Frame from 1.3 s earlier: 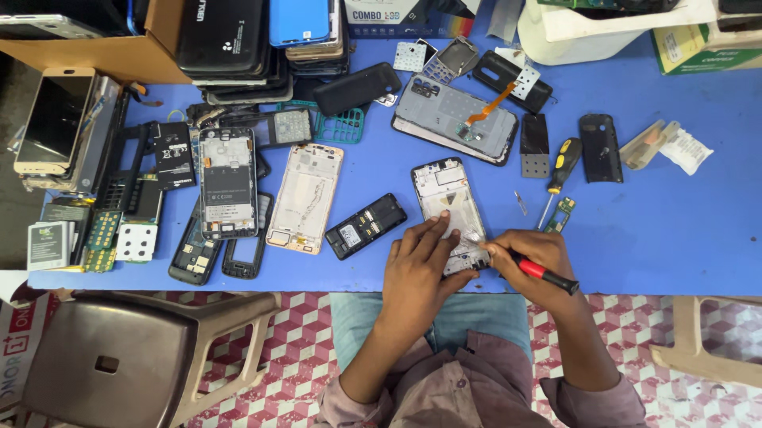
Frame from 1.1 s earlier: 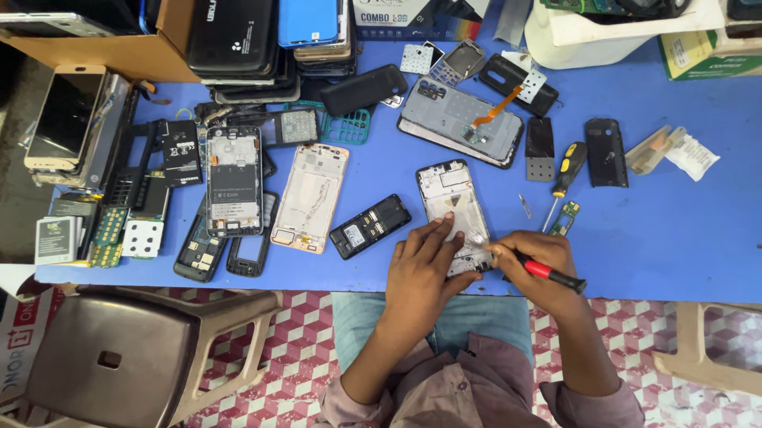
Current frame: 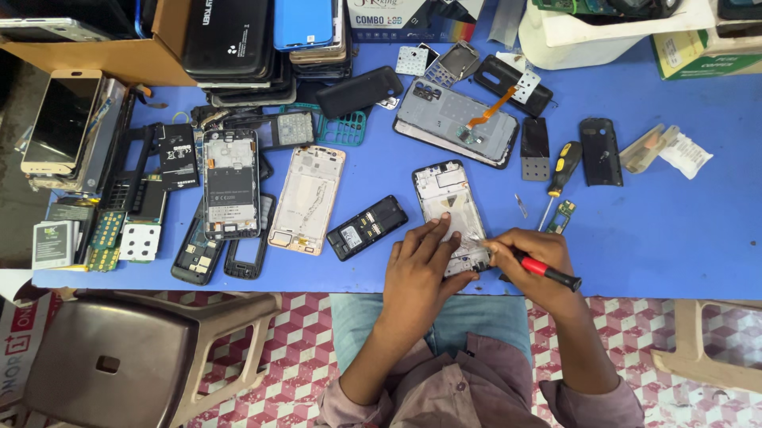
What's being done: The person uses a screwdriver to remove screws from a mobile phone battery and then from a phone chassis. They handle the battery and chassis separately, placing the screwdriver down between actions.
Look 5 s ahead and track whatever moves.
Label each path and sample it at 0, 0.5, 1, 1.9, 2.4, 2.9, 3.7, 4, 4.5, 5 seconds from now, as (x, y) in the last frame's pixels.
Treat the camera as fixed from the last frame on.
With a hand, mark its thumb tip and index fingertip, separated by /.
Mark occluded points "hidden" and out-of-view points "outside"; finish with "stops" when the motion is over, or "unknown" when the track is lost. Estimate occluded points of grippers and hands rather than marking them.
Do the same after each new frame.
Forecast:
red and black screwdriver: (527, 262) (525, 262) (526, 263) (539, 258) (539, 261) (532, 259) (522, 282) stops
left hand: (476, 279)/(456, 234) (475, 279)/(455, 236) (476, 278)/(456, 234) (477, 278)/(457, 228) (476, 278)/(457, 228) (457, 277)/(459, 232) (470, 268)/(454, 223) stops
right hand: (494, 247)/(487, 242) (493, 246)/(486, 242) (493, 246)/(484, 241) (502, 248)/(503, 245) (501, 249)/(503, 245) (505, 251)/(505, 238) (497, 267)/(505, 263) stops

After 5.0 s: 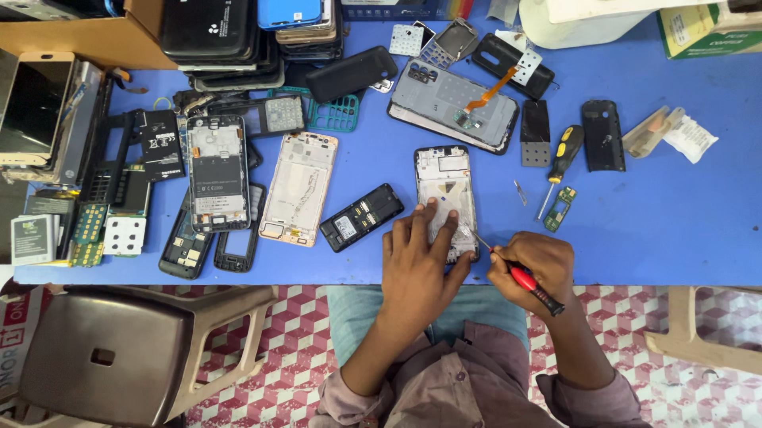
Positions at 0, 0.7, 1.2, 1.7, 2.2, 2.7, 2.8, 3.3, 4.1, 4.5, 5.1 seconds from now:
red and black screwdriver: (517, 272) (515, 269) (515, 266) (511, 261) (511, 261) (511, 263) (508, 258) (507, 258) (520, 263) stops

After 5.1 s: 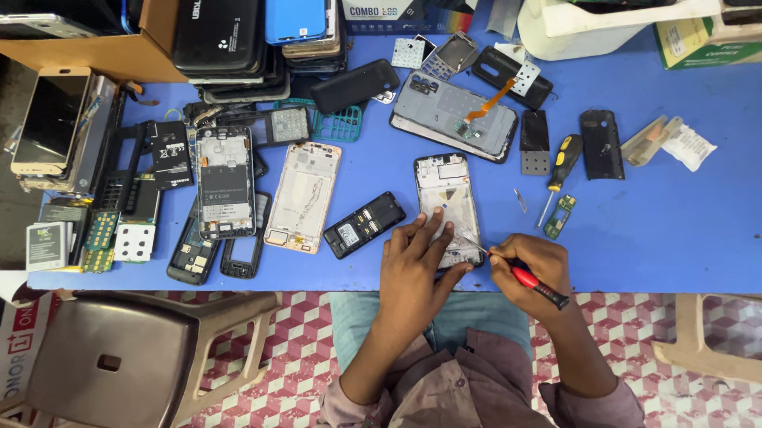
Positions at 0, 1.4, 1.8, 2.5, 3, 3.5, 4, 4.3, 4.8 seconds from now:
red and black screwdriver: (518, 272) (523, 270) (523, 268) (525, 263) stops
left hand: (472, 268)/(450, 225) (461, 271)/(434, 211) (465, 271)/(436, 226) (466, 268)/(438, 240) (464, 271)/(437, 240) (465, 270)/(437, 247) stops
right hand: (496, 259)/(503, 256) (489, 256)/(492, 240) (488, 253)/(489, 240) (490, 248)/(491, 238) (491, 247)/(490, 238) (493, 248)/(492, 240) stops

